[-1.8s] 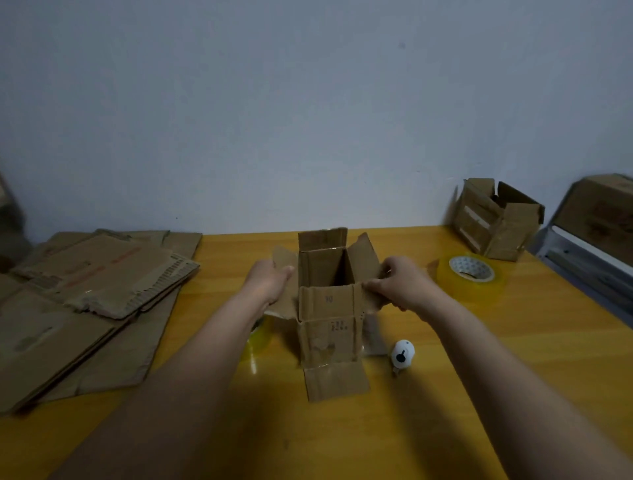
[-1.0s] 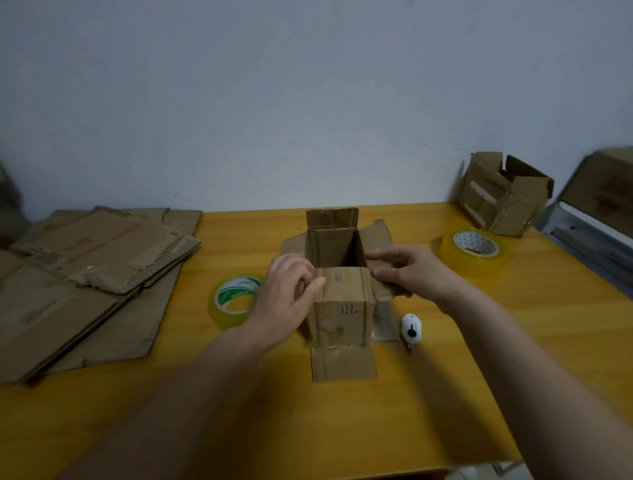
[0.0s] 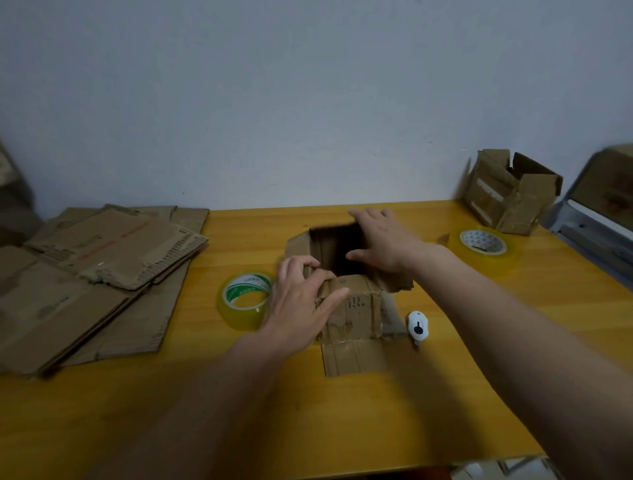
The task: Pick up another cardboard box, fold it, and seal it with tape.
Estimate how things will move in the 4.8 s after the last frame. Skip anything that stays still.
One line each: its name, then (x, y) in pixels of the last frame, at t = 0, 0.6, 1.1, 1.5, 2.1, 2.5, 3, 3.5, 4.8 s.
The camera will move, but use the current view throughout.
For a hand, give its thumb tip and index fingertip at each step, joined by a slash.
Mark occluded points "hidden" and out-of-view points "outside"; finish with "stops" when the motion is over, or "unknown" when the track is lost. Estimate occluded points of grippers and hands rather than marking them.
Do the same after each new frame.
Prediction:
small cardboard box with blue lettering: (346, 289) (347, 289) (350, 289) (354, 290) (367, 301) (365, 300) (364, 302) (354, 304) (363, 306)
yellowish tape roll with green core: (247, 300) (247, 300) (247, 300) (247, 300) (247, 300) (247, 300) (247, 300) (244, 305) (386, 237)
left hand: (345, 287)/(334, 272) (333, 283)/(269, 245) (360, 297)/(341, 249) (378, 323)/(350, 261) (374, 310)/(340, 249) (376, 307)/(342, 245) (366, 313)/(328, 241) (275, 323)/(258, 292) (366, 246)/(367, 240)
right hand: (343, 251)/(349, 204) (338, 273)/(347, 231) (374, 218)/(386, 196) (349, 261)/(346, 251) (381, 249)/(381, 238) (385, 252)/(384, 244) (333, 269)/(330, 244) (333, 268)/(326, 247) (380, 238)/(381, 232)

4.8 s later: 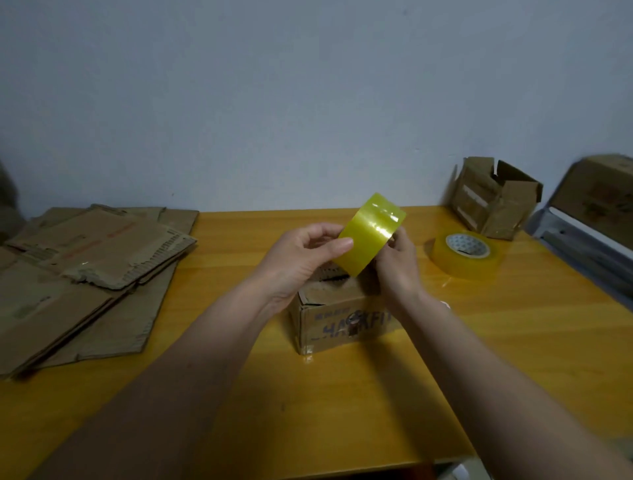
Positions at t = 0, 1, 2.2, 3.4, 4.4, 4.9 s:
yellowish tape roll with green core: (368, 235) (353, 239) (359, 236) (347, 226) (355, 233) (354, 238)
left hand: (351, 246)/(352, 240) (327, 230)/(328, 232) (351, 218)/(349, 201) (279, 233)/(285, 233) (300, 255)/(297, 256) (293, 275)/(294, 276)
right hand: (367, 240)/(368, 234) (376, 233)/(368, 216) (375, 225)/(370, 221) (345, 239)/(367, 203) (372, 233)/(378, 217) (376, 233)/(374, 212)

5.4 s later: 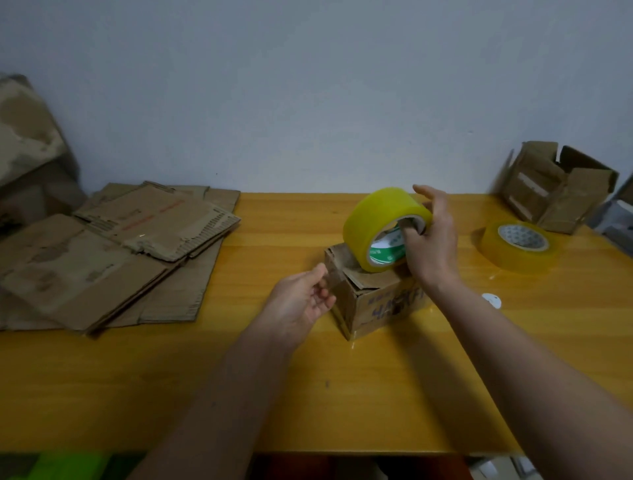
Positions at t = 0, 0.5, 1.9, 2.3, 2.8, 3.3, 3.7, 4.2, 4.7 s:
small cardboard box with blue lettering: (376, 290) (376, 290) (394, 285) (388, 284) (389, 283) (391, 279) (393, 279) (394, 278) (365, 253)
yellowish tape roll with green core: (387, 230) (376, 231) (405, 223) (396, 224) (430, 217) (463, 214) (475, 214) (461, 253) (413, 303)
left hand: (326, 271)/(328, 275) (326, 269)/(326, 287) (388, 281)/(344, 235) (405, 281)/(340, 229) (403, 283)/(338, 228) (403, 283)/(339, 228) (403, 284)/(345, 240) (404, 274)/(373, 222) (404, 256)/(366, 216)
right hand: (406, 224)/(414, 185) (386, 220)/(392, 217) (413, 222)/(419, 210) (411, 218)/(415, 209) (438, 218)/(442, 215) (485, 202)/(478, 196) (505, 209)/(498, 185) (476, 250)/(473, 238) (429, 285)/(404, 292)

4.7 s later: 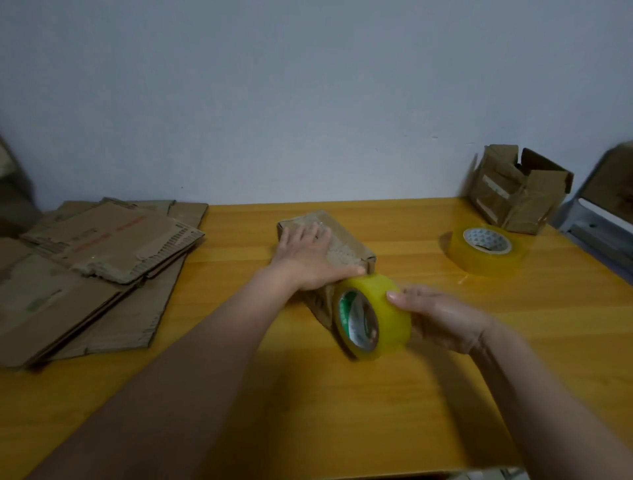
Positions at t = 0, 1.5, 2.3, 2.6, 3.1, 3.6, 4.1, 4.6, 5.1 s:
small cardboard box with blue lettering: (326, 265) (346, 259) (353, 258) (353, 258) (353, 258) (353, 258) (353, 258) (353, 252) (352, 258)
yellowish tape roll with green core: (371, 316) (347, 325) (366, 339) (366, 341) (366, 338) (364, 337) (365, 339) (364, 341) (362, 354)
small white box cutter: (446, 313) (446, 313) (446, 313) (448, 312) (401, 277) (387, 284) (421, 321) stops
left hand: (364, 267)/(328, 227) (329, 268)/(309, 266) (357, 293)/(348, 285) (360, 295)/(350, 287) (357, 294)/(354, 293) (351, 294)/(348, 294) (353, 295)/(350, 293) (349, 298)/(346, 298) (345, 302)/(321, 287)
right hand: (385, 297)/(363, 304) (339, 271)/(330, 249) (397, 248)/(379, 234) (459, 314)/(437, 298) (385, 280)/(383, 267) (381, 285)/(372, 275) (396, 271)/(404, 260) (363, 253)/(363, 238) (347, 287)/(359, 298)

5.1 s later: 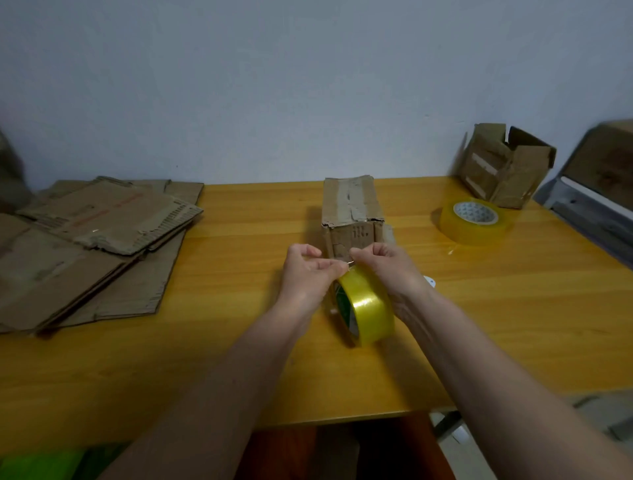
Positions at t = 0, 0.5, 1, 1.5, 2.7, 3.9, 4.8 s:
small cardboard box with blue lettering: (352, 221) (352, 221) (352, 221) (353, 226) (334, 251) (339, 248) (337, 231)
yellowish tape roll with green core: (363, 306) (298, 286) (192, 313) (202, 317) stops
left hand: (345, 264)/(322, 251) (297, 243)/(293, 244) (243, 288)/(252, 293) (347, 238)/(343, 201) (337, 261)/(334, 247) (344, 259)/(348, 242) (292, 293)/(269, 215)
right hand: (346, 251)/(358, 259) (300, 236)/(306, 248) (284, 288)/(281, 283) (353, 226)/(355, 209) (346, 246)/(333, 238) (311, 187)/(337, 205) (352, 245)/(345, 231)

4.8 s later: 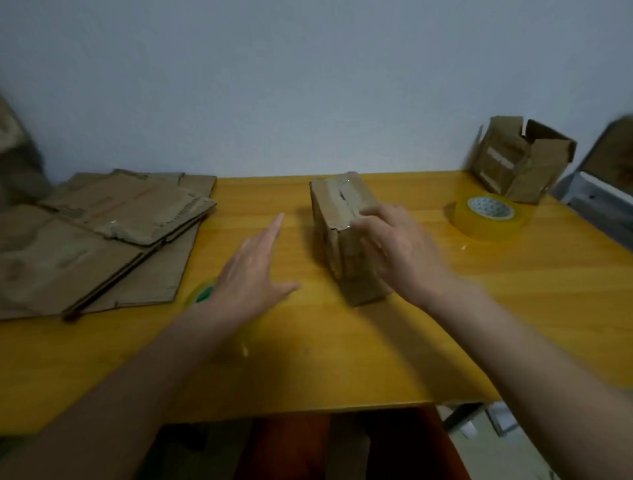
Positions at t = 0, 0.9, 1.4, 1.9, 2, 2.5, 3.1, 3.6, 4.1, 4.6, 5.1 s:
yellowish tape roll with green core: (216, 312) (278, 287) (313, 312) (316, 305) (320, 287) (397, 243) (458, 235) (428, 217) (410, 239) (364, 280) (362, 286)
left hand: (304, 286)/(282, 208) (295, 328)/(272, 236) (321, 280)/(317, 264) (314, 262)/(313, 263) (294, 248)/(296, 251) (303, 234)/(308, 241) (299, 224)/(299, 238) (311, 237)/(313, 249) (319, 233)/(296, 236) (361, 242)/(316, 210) (361, 230)/(340, 207)
right hand: (365, 240)/(357, 226) (309, 263)/(299, 258) (316, 270)/(307, 272) (343, 267)/(336, 242) (352, 288)/(332, 258) (405, 257)/(418, 222) (482, 248)/(478, 202) (451, 216)/(436, 191) (429, 239)/(418, 213) (377, 268)/(372, 255) (353, 295)/(346, 285)

